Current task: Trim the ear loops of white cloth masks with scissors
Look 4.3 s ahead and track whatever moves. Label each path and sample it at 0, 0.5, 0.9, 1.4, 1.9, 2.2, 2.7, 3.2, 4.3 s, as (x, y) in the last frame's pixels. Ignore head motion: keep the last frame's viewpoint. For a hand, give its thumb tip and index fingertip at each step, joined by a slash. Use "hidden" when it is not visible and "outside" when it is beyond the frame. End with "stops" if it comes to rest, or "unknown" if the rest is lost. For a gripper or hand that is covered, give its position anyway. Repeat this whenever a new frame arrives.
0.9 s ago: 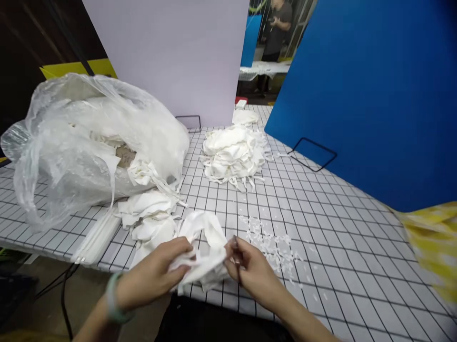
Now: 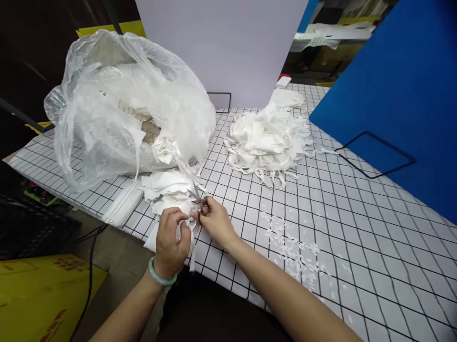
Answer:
metal scissors with brown handles: (201, 202) (271, 280) (239, 213) (228, 200) (247, 262) (254, 270) (257, 272) (266, 273) (227, 234)
white cloth mask: (179, 198) (189, 199) (200, 215) (200, 218) (225, 247) (225, 239) (228, 236) (229, 231) (220, 241)
left hand: (184, 221)/(190, 219) (215, 220)/(220, 214) (216, 223)/(233, 248) (207, 251)/(220, 263) (225, 248)/(233, 265) (235, 257)/(239, 275) (240, 263)/(247, 280) (252, 263)/(261, 280) (204, 209)/(207, 214)
right hand: (195, 214)/(204, 211) (245, 313)/(257, 301) (222, 230)/(232, 221) (204, 222)/(213, 213) (232, 285)/(252, 277) (237, 291)/(265, 294) (238, 291)/(270, 297) (250, 289)/(282, 299) (209, 239)/(225, 232)

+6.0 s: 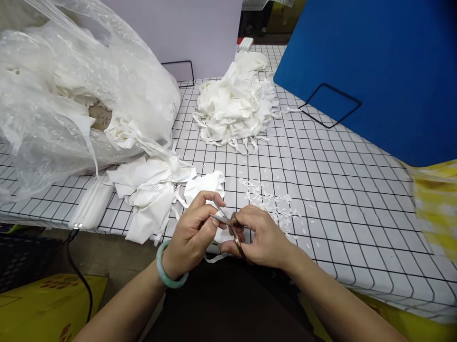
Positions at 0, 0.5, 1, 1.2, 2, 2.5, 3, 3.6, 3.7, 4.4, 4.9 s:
metal scissors with brown handles: (232, 223) (245, 225) (262, 228) (218, 221) (182, 162) (256, 225) (246, 261) (254, 182) (274, 177) (228, 176) (211, 185)
white cloth mask: (205, 190) (209, 191) (212, 215) (205, 199) hidden hidden hidden hidden hidden hidden hidden
white cloth mask: hidden hidden hidden hidden (151, 175) (214, 217) (199, 211) (205, 217) (217, 211) (205, 217) (207, 237)
left hand: (219, 216)/(225, 230) (235, 216)/(242, 229) (195, 214)/(195, 217) (192, 221)/(199, 208) (183, 208)/(192, 204) (190, 187)/(212, 178) (184, 152)/(188, 154) (198, 169)/(207, 169) (199, 184)/(204, 191) (189, 187)/(185, 200) (194, 188)/(208, 205)
right hand: (216, 245)/(239, 241) (230, 239)/(256, 244) (239, 233)/(245, 216) (213, 229)/(214, 224) (183, 173)/(184, 168) (228, 239)/(240, 233) (226, 273)/(237, 265) (218, 193)/(227, 180) (234, 187)/(243, 176) (204, 193)/(211, 185) (193, 197)/(200, 203)

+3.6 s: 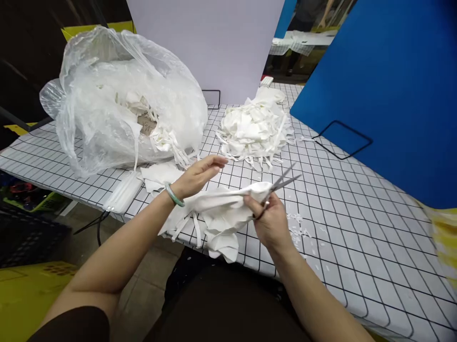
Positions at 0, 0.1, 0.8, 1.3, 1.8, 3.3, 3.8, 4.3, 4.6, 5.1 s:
metal scissors with brown handles: (272, 189) (290, 187) (251, 181) (235, 186) (259, 226) (312, 235) (295, 229) (291, 209) (254, 209) (239, 184)
white cloth mask: (225, 214) (236, 211) (228, 210) (230, 226) (245, 212) (236, 207) (239, 219) (234, 218) (229, 217) (231, 223)
left hand: (226, 172)/(233, 173) (223, 185)/(226, 193) (221, 183)/(214, 193) (228, 182)/(235, 198) (246, 210)/(249, 226) (288, 226)/(295, 238) (220, 205)/(231, 200) (212, 222)/(203, 221) (216, 207)/(212, 215) (218, 213)/(223, 223)
right hand: (240, 193)/(247, 186) (255, 191)/(262, 185) (228, 191)/(235, 187) (221, 193)/(222, 201) (242, 239)/(262, 244) (283, 236)/(281, 236) (266, 223)/(265, 223) (263, 209)/(262, 205) (229, 214)/(229, 200) (220, 198)/(223, 197)

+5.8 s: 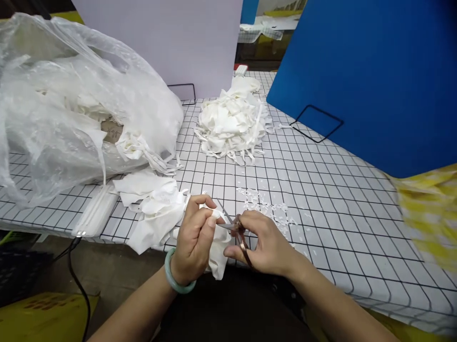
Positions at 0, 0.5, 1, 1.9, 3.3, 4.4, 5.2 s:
metal scissors with brown handles: (234, 228) (243, 232) (244, 233) (224, 242) (220, 175) (178, 199) (215, 190)
white cloth mask: (216, 242) (228, 245) (229, 250) (214, 245) hidden hidden hidden
white cloth mask: hidden hidden hidden (140, 184) (130, 188) (172, 193) (177, 196)
left hand: (211, 216)/(224, 226) (223, 224)/(233, 233) (226, 227)/(238, 235) (199, 247)/(209, 230) (181, 173)/(186, 174) (182, 230)/(178, 234) (193, 218)/(203, 225)
right hand: (220, 250)/(237, 243) (229, 255)/(254, 252) (228, 252)/(258, 254) (226, 253)/(225, 246) (204, 182)/(214, 182) (177, 213)/(185, 206) (193, 208)/(205, 204)

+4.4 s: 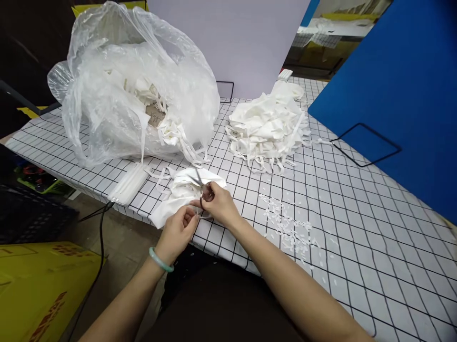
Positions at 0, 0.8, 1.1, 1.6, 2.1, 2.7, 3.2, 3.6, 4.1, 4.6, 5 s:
metal scissors with brown handles: (204, 189) (247, 189) (245, 214) (255, 236) (256, 237) (272, 246) (302, 261) (223, 206) (246, 175) (253, 219) (260, 235)
white cloth mask: (200, 182) (215, 184) (220, 184) (227, 188) (229, 188) (235, 191) (230, 196) (216, 198) (225, 212) (232, 208) (237, 205)
left hand: (202, 219)/(197, 221) (227, 208)/(233, 218) (227, 202)/(235, 220) (245, 221)/(246, 240) (248, 224)/(254, 239) (263, 231)/(269, 245) (254, 244)/(253, 245) (201, 184)/(206, 185) (224, 199)/(225, 210) (237, 203)/(240, 220) (249, 219)/(250, 231)
right hand: (200, 202)/(209, 197) (223, 200)/(233, 200) (227, 229)/(240, 226) (241, 253)/(259, 253) (242, 250)/(264, 256) (258, 251)/(279, 266) (280, 253)/(282, 252) (215, 211)/(224, 203) (225, 187)/(230, 184) (237, 230)/(247, 231) (242, 247)/(265, 256)

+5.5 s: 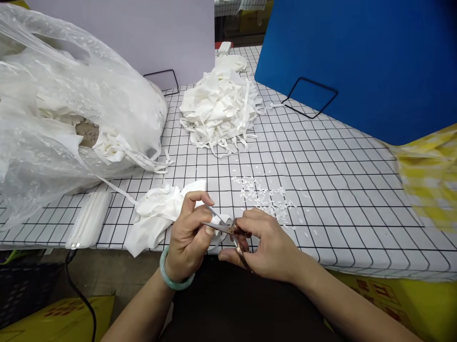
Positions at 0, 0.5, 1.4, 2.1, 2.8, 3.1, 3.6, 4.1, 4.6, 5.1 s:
metal scissors with brown handles: (233, 230) (235, 230) (239, 215) (211, 156) (172, 207) (206, 193) (219, 194) (181, 197) (186, 185) (208, 198)
white cloth mask: (200, 204) (200, 201) (198, 209) (192, 86) hidden hidden hidden hidden hidden hidden
white cloth mask: (151, 220) (151, 220) (151, 220) (151, 220) (144, 225) (160, 212) (177, 207) (157, 224) (171, 218) (173, 217)
left hand: (213, 224)/(218, 234) (217, 224)/(221, 238) (188, 220)/(187, 209) (218, 210)/(228, 207) (144, 202)/(146, 202) (136, 193)/(140, 192) (154, 205)/(149, 203) (124, 221)/(122, 220) (166, 221)/(173, 213) (175, 218)/(179, 231)
right hand: (215, 252)/(246, 250) (216, 250)/(246, 251) (229, 230)/(232, 209) (199, 153)/(208, 153) (165, 217)/(169, 209) (190, 208)/(194, 205) (205, 198)/(211, 195) (166, 209)/(177, 197) (174, 196)/(176, 192) (186, 217)/(178, 205)

